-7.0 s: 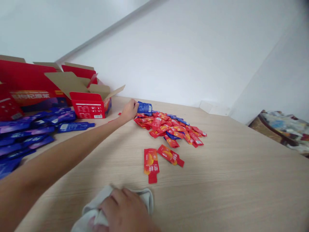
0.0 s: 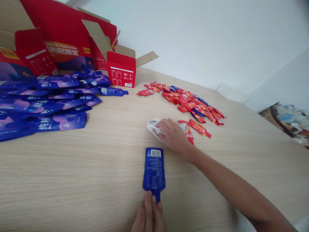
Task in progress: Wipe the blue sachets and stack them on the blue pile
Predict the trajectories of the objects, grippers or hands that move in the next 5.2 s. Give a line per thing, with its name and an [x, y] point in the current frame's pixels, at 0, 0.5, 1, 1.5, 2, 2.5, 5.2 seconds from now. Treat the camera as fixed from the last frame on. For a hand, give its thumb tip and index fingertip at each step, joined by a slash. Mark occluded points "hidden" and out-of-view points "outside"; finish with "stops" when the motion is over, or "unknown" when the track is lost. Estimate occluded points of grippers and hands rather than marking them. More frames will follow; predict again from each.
white cloth: [159, 129] [178, 149] [178, 150] [178, 148] [174, 148] [174, 147] [167, 157]
blue sachet: hidden [155, 169] [144, 158] [147, 151] [111, 97] [95, 74] hidden
right hand: [155, 134]/[156, 131] [185, 141]/[185, 140] [183, 142]/[182, 142] [183, 141]/[182, 141] [180, 143]/[178, 143] [178, 145]/[175, 146] [165, 172]/[161, 163]

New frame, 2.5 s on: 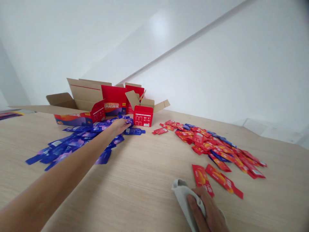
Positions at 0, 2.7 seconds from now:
white cloth: [186, 201] [178, 215]
left hand: [131, 114]/[131, 116] [228, 145]/[222, 141]
right hand: [189, 200]/[187, 200] outside/[170, 223]

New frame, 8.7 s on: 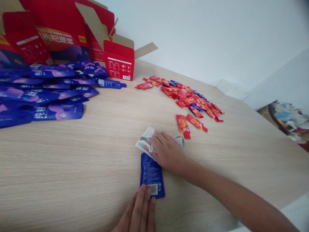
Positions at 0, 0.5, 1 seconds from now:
white cloth: [151, 142] [148, 174] [164, 136]
right hand: [148, 148]/[150, 145] [150, 187]/[152, 191] [165, 129]/[166, 129]

